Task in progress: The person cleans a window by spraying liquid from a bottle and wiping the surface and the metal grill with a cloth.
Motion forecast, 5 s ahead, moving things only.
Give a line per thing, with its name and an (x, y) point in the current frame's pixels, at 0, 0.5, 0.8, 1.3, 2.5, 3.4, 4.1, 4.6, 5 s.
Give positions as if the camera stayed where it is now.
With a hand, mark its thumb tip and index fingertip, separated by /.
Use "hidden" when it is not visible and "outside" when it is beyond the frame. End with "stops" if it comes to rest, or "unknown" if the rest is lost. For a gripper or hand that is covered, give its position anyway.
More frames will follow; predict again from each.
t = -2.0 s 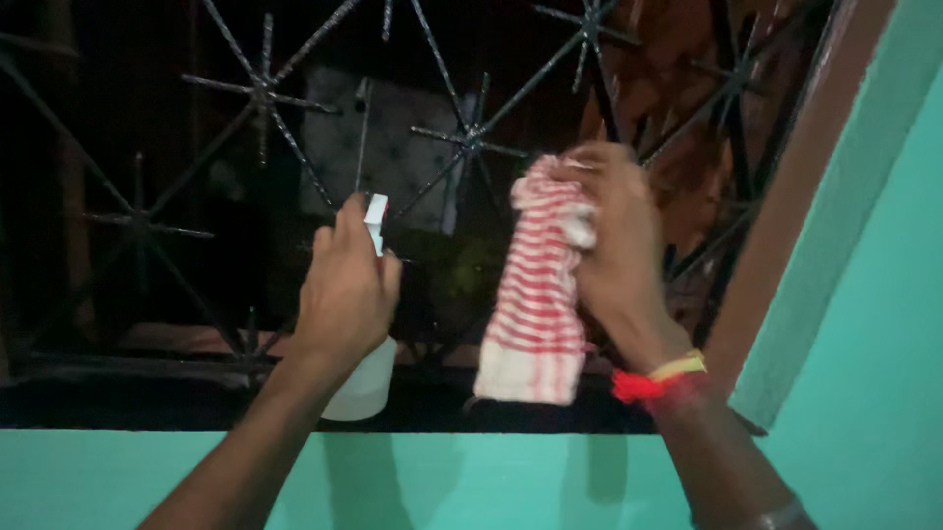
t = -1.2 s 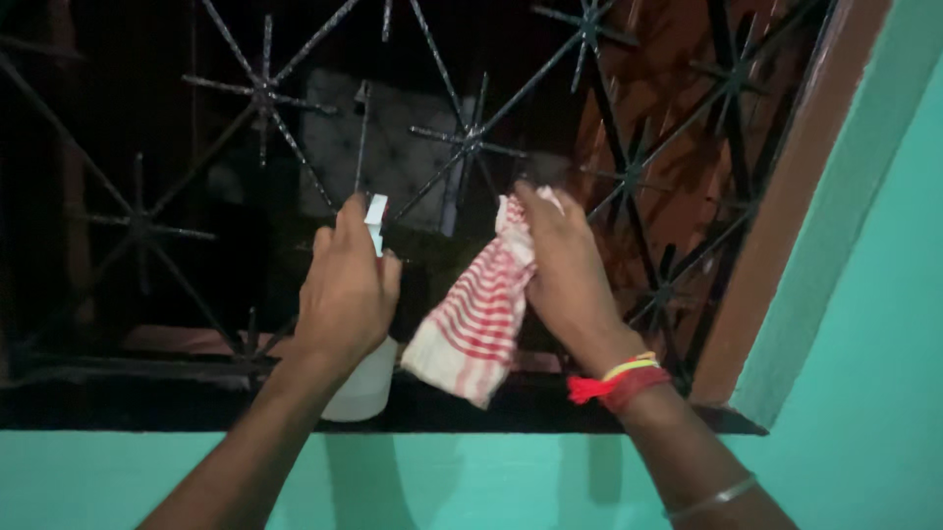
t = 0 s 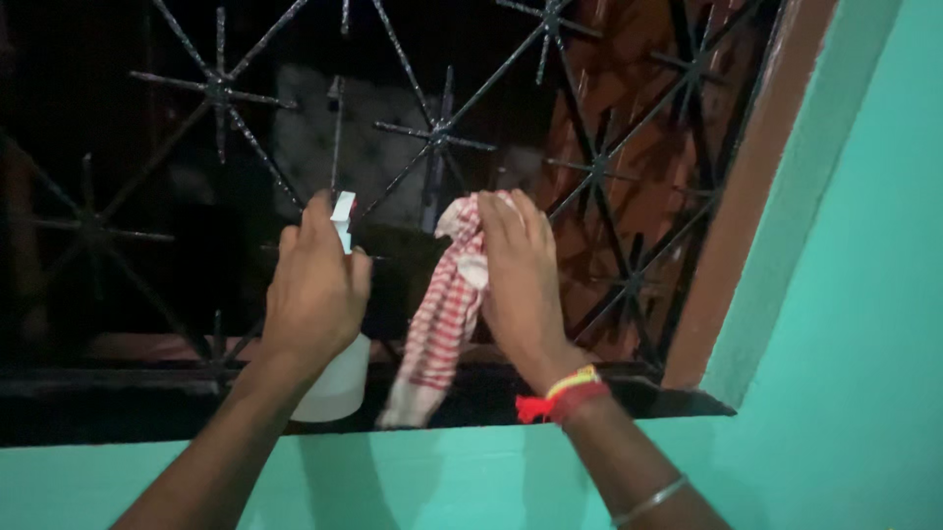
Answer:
red and white striped cloth: (449, 302) (470, 332) (442, 364) (428, 355) (476, 330) (478, 312) (443, 311) (450, 348) (458, 356)
right hand: (501, 269)/(482, 202) (490, 295)/(472, 230) (491, 306)/(464, 252) (450, 280)/(432, 251) (536, 286)/(533, 226) (531, 239)/(516, 198) (510, 265)/(485, 188) (496, 321)/(494, 267) (494, 321)/(500, 273)

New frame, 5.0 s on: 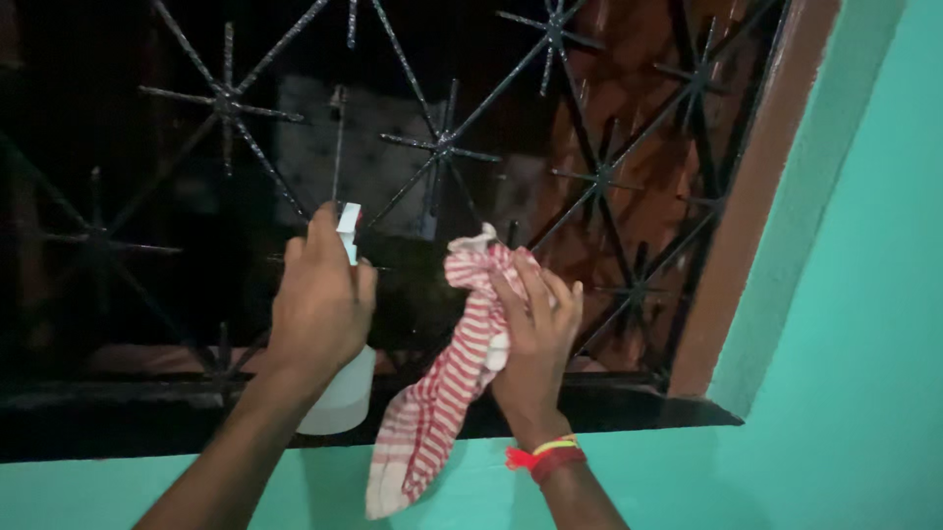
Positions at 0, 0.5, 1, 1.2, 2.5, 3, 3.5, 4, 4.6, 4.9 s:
red and white striped cloth: (457, 364) (471, 318) (474, 314) (467, 320) (456, 335) (451, 351) (462, 357) (476, 345) (498, 357) (527, 358)
right hand: (492, 328)/(497, 281) (511, 252)/(492, 217) (481, 248)/(488, 212) (480, 253)/(491, 215) (497, 273)/(480, 200) (486, 274)/(488, 238) (491, 299)/(494, 259) (520, 284)/(513, 229) (506, 298)/(515, 259) (544, 263)/(546, 231)

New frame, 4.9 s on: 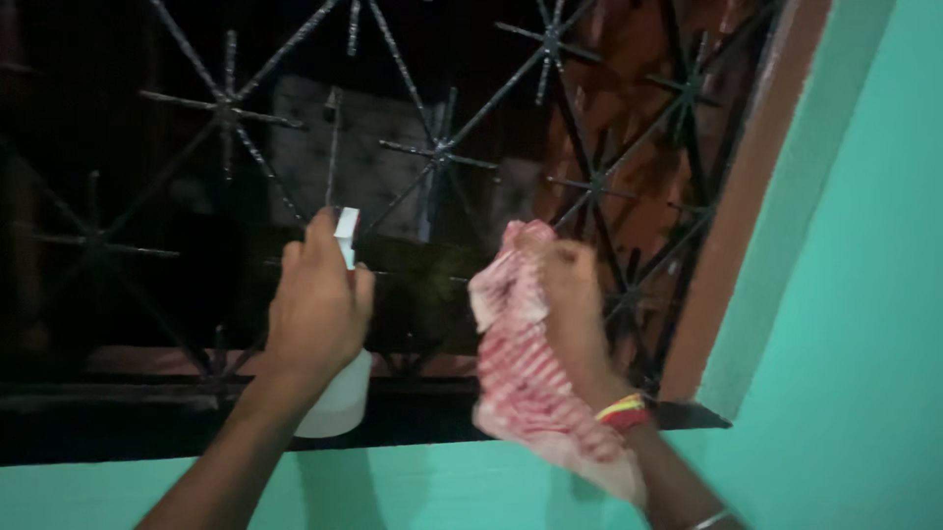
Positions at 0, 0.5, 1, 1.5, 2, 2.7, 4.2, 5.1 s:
red and white striped cloth: (528, 361) (548, 348) (485, 375) (526, 371) (517, 372) (508, 378) (527, 384) (459, 389)
right hand: (545, 268)/(548, 236) (541, 282)/(555, 234) (527, 340)/(497, 294) (514, 301)/(514, 282) (509, 310)/(515, 281) (509, 318)/(531, 263) (550, 322)/(556, 317) (481, 355)/(476, 306)

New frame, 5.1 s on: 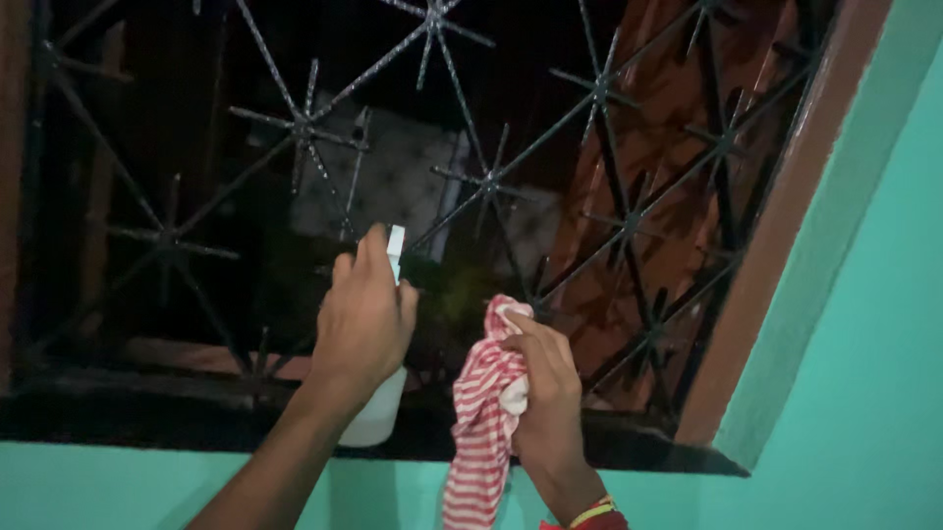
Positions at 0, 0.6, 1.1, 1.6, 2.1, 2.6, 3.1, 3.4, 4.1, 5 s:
red and white striped cloth: (486, 405) (470, 379) (478, 394) (487, 344) (511, 378) (502, 407) (501, 353) (497, 366) (499, 389) (457, 394)
right hand: (508, 373)/(507, 326) (520, 312)/(513, 286) (550, 345)/(537, 311) (538, 300)/(530, 259) (542, 306)/(540, 267) (557, 348)/(540, 310) (552, 315)/(555, 266) (557, 321)/(549, 276) (525, 361)/(532, 299) (517, 356)/(522, 297)

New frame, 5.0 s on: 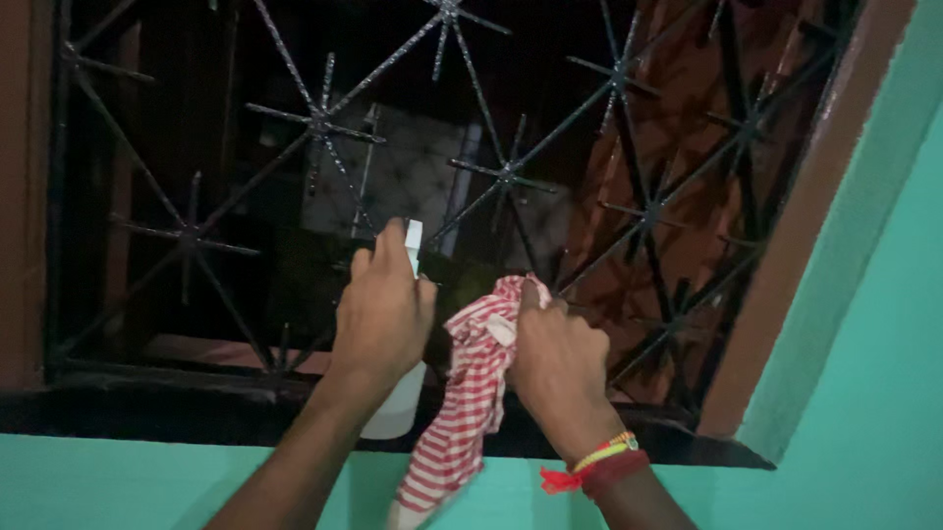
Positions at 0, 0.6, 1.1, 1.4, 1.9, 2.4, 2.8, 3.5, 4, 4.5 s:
red and white striped cloth: (470, 387) (472, 390) (521, 385) (511, 397) (495, 398) (495, 404) (518, 381) (488, 397) (547, 379) (493, 411)
right hand: (530, 349)/(535, 289) (534, 341)/(539, 281) (563, 332)/(569, 282) (554, 383)/(538, 311) (520, 391)/(521, 302) (542, 361)/(521, 298) (560, 360)/(553, 279) (539, 354)/(536, 285) (596, 348)/(609, 298) (534, 403)/(485, 346)

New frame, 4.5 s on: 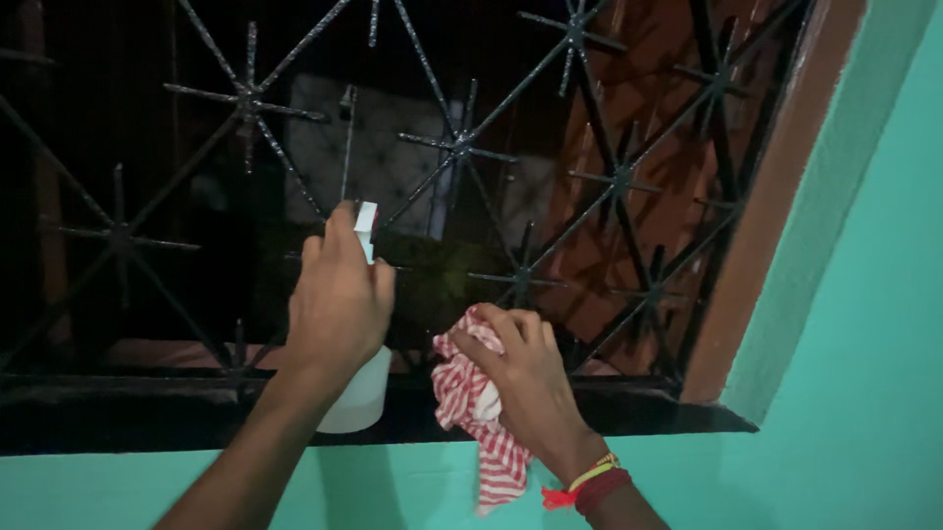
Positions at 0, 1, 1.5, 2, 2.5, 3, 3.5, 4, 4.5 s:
red and white striped cloth: (474, 396) (501, 392) (503, 385) (495, 393) (479, 387) (488, 373) (512, 395) (536, 379) (527, 357)
left hand: (379, 268)/(343, 208) (379, 265)/(340, 206) (379, 262)/(335, 203) (374, 261)/(332, 202) (366, 263)/(327, 201) (363, 269)/(324, 210) (365, 263)/(323, 205) stops
right hand: (517, 385)/(462, 330) (522, 370)/(520, 313) (526, 367)/(531, 319) (524, 356)/(531, 336) (537, 344)/(520, 334) (531, 319)/(516, 309) (550, 346)/(538, 334) (555, 339)/(546, 323) (579, 313)/(580, 289)

